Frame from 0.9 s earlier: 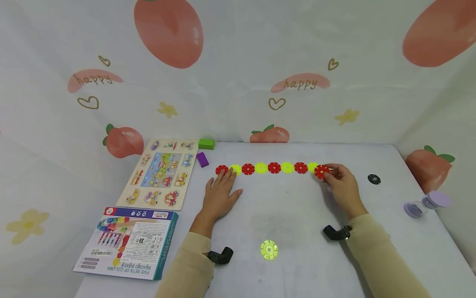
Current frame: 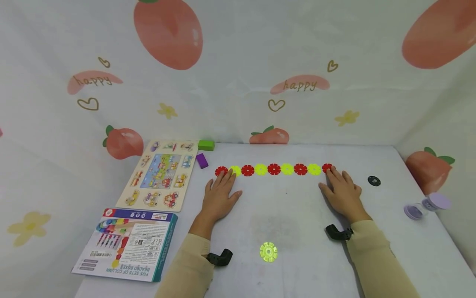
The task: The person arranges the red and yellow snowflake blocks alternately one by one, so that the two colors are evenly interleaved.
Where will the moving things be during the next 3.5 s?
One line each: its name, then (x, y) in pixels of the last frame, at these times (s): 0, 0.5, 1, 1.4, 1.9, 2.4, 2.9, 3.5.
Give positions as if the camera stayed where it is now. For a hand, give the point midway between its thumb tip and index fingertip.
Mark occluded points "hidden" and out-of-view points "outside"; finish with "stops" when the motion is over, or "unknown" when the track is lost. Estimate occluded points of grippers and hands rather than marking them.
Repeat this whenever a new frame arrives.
yellow snowflake block: (269, 252) (269, 252) (269, 252) (269, 252) (268, 252) (280, 232) (339, 171) hidden
right hand: (323, 178) (322, 178) (324, 176) (315, 188) (267, 253) (281, 227) (345, 171) unknown

